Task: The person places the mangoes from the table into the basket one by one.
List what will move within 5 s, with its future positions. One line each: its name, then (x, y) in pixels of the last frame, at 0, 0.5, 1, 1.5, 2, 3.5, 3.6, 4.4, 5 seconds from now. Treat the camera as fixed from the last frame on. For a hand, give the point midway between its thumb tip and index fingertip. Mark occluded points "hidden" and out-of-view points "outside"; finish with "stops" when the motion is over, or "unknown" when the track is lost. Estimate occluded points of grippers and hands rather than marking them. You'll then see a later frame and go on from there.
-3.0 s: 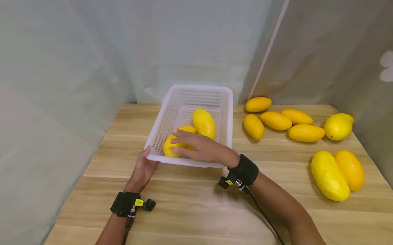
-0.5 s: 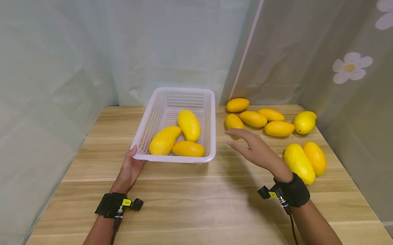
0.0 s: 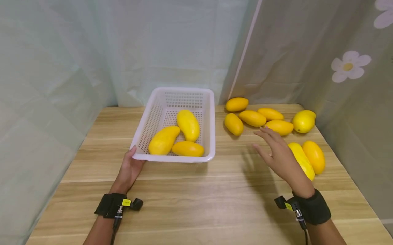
long bright yellow mango: (301, 161) (301, 161) (295, 160) (295, 160) (293, 161) (283, 153) (282, 153) (272, 143) (259, 136)
right hand: (249, 141) (276, 150) (283, 161) (287, 163) (288, 163) (282, 157) (281, 156) (273, 147) (259, 140)

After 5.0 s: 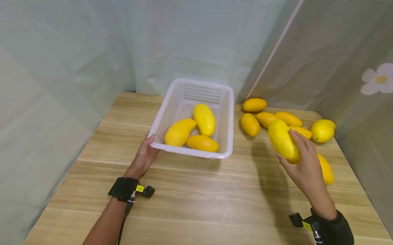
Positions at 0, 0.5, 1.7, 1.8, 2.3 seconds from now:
long bright yellow mango: (284, 141) (269, 132) (238, 116) (236, 116) (227, 111)
right hand: (279, 145) (263, 136) (231, 119) (229, 118) (220, 115)

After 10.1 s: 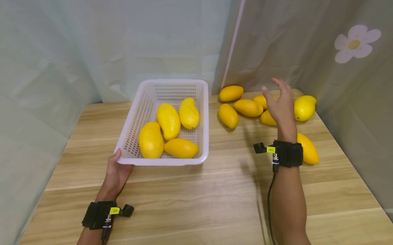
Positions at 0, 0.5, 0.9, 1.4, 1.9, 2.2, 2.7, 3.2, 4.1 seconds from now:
rounded lemon-yellow mango: (305, 108) (305, 108) (305, 108) (305, 106) (304, 106) (302, 105) (302, 103) (296, 95) (268, 81)

